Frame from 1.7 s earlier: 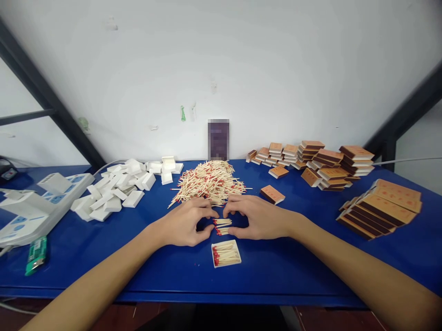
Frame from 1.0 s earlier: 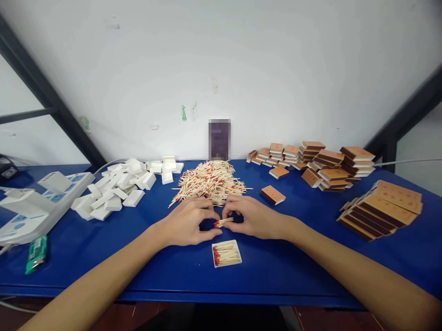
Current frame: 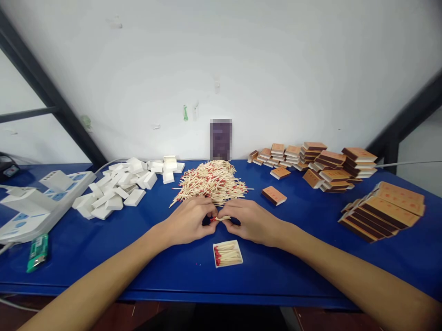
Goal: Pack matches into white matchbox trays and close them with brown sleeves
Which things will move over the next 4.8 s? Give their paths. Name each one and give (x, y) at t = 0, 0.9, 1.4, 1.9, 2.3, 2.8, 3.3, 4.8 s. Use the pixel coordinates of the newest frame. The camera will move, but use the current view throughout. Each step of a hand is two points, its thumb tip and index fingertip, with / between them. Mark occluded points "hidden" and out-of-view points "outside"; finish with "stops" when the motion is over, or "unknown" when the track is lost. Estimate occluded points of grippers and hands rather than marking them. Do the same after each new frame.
white matchbox tray: (228, 254) (228, 254) (228, 254) (226, 251) (224, 238) (224, 238) (224, 238) (224, 233)
small bunch of red-tipped matches: (222, 219) (223, 221) (227, 224) (227, 244) (226, 235) hidden hidden hidden
left hand: (215, 221)/(212, 221) (213, 224)/(212, 223) (214, 234)/(205, 225) (222, 271)/(213, 243) (221, 254)/(208, 233) (217, 235)/(210, 233) (215, 235)/(212, 231) (211, 206)/(205, 216)
right hand: (226, 220)/(219, 223) (226, 222)/(221, 223) (233, 228)/(228, 228) (231, 252)/(228, 251) (231, 240)/(225, 239) (235, 231)/(230, 230) (233, 225)/(238, 231) (227, 248)/(231, 233)

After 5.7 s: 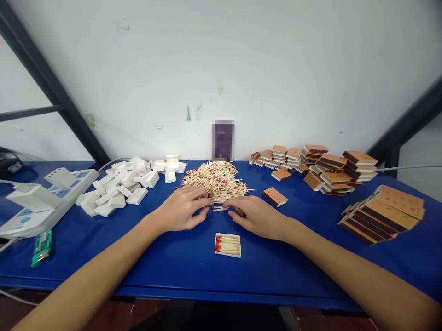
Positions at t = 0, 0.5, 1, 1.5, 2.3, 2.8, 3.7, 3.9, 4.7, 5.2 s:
small bunch of red-tipped matches: (222, 209) (223, 211) (222, 211) (223, 212) (222, 215) stops
left hand: (208, 210)/(213, 207) (212, 214)/(214, 213) (212, 214)/(216, 212) (215, 215)/(211, 216) (209, 202)/(200, 211) (210, 210)/(216, 204) (213, 208)/(214, 206) (215, 208)/(215, 208) (214, 211)/(223, 211) (212, 208)/(218, 209)
right hand: (231, 213)/(224, 212) (236, 213)/(232, 213) (233, 213)/(235, 215) (236, 214)/(239, 217) (230, 212)/(221, 211) (226, 217)/(229, 219) (232, 210)/(231, 213) (229, 211)/(229, 216) (229, 217)/(225, 212) (242, 216)/(233, 214)

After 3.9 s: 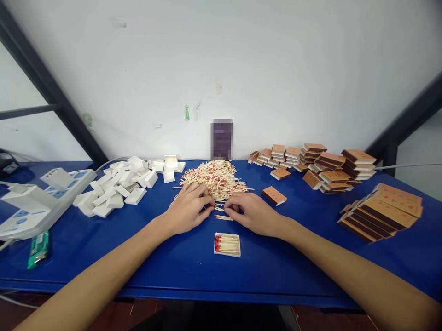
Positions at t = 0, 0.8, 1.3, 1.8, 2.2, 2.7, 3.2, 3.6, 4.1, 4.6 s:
small bunch of red-tipped matches: (224, 217) (222, 215) (223, 215) (224, 215) (224, 215) (223, 216) (223, 215) (221, 212) (225, 211) (229, 241)
left hand: (214, 207)/(214, 207) (213, 210)/(222, 210) (211, 208)/(217, 209) (213, 211)/(218, 211) (213, 212)/(218, 213) (221, 219)/(219, 215) (220, 217)/(218, 217) (218, 213)/(215, 214) (216, 212)/(218, 209) (220, 240)/(219, 228)
right hand: (228, 211)/(228, 215) (228, 216)/(224, 211) (241, 215)/(233, 214) (236, 216)/(232, 214) (231, 218)/(228, 213) (226, 216)/(225, 217) (227, 216)/(226, 218) (227, 214)/(222, 217) (230, 213)/(225, 214) (238, 247)/(235, 249)

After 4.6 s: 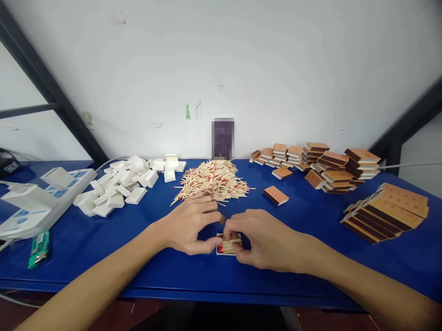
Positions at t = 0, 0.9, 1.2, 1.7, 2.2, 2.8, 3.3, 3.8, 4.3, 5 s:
white matchbox tray: (229, 245) (228, 238) (228, 234) (228, 231) (230, 225) (230, 221) (230, 218) (227, 216) (229, 221) (220, 221)
brown matchbox sleeve: (276, 196) (276, 196) (270, 205) (259, 221) (253, 225) (253, 224) (252, 222) (249, 217) (249, 222) (232, 221)
left hand: (221, 240)/(220, 228) (219, 250)/(216, 232) (219, 246)/(217, 227) (220, 242)/(218, 236) (223, 232)/(231, 226) (221, 227)/(231, 225) (221, 223)/(232, 219) (222, 225)/(231, 209) (223, 233)/(227, 223) (225, 236)/(226, 216)
right hand: (240, 247)/(236, 249) (238, 242)/(239, 246) (249, 196)/(252, 201) (265, 231)/(260, 218) (261, 237)/(249, 220) (258, 235)/(249, 219) (255, 234)/(248, 218) (252, 227)/(248, 215) (253, 232)/(243, 220) (237, 230)/(232, 220)

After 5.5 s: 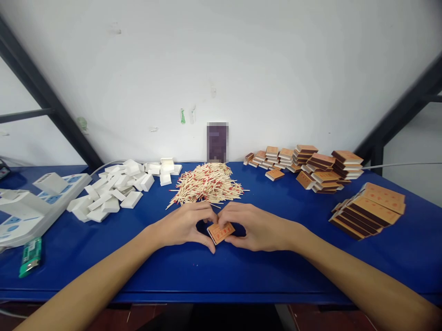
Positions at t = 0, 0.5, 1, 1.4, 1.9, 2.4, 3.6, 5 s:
brown matchbox sleeve: (221, 232) (223, 234) (225, 233) (305, 239) (337, 225) (335, 223) (339, 224) (339, 224)
row of closed brown matchboxes: (367, 210) (367, 210) (367, 210) (367, 210) (367, 210) (367, 210) (365, 203) (380, 209)
left hand: (216, 254)/(215, 228) (216, 245)/(215, 232) (220, 243)/(216, 231) (219, 231)/(219, 231) (227, 234)/(225, 238) (223, 233)/(222, 237) (341, 247)/(316, 206) (160, 187)/(161, 181)
right hand: (229, 240)/(223, 234) (227, 242)/(219, 234) (230, 244)/(221, 234) (311, 246)/(304, 242) (341, 233)/(340, 232) (337, 232)/(326, 224) (397, 178)/(366, 179) (274, 185)/(268, 178)

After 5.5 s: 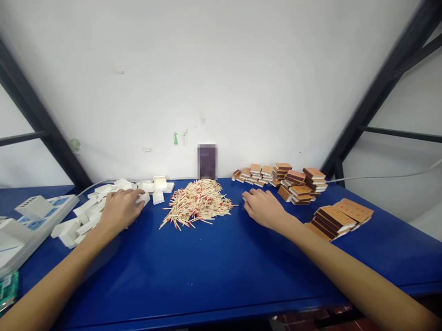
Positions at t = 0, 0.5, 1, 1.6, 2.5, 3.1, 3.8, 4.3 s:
white matchbox tray: hidden (207, 247) (222, 267) stops
brown matchbox sleeve: (257, 190) (253, 195) (250, 199) stops
left hand: (144, 200)/(144, 194) (196, 253)/(211, 255) (205, 221)/(212, 220) (206, 230)/(215, 228) (210, 236)/(215, 236) (187, 227)/(193, 228) (194, 225)/(199, 226) (199, 228)/(206, 224)
right hand: (247, 201)/(246, 201) (231, 209)/(228, 210) (228, 214)/(229, 216) (230, 216)/(232, 218) (223, 237)/(223, 241) (225, 243)/(222, 239) (215, 233)/(210, 224) (215, 231)/(211, 222)

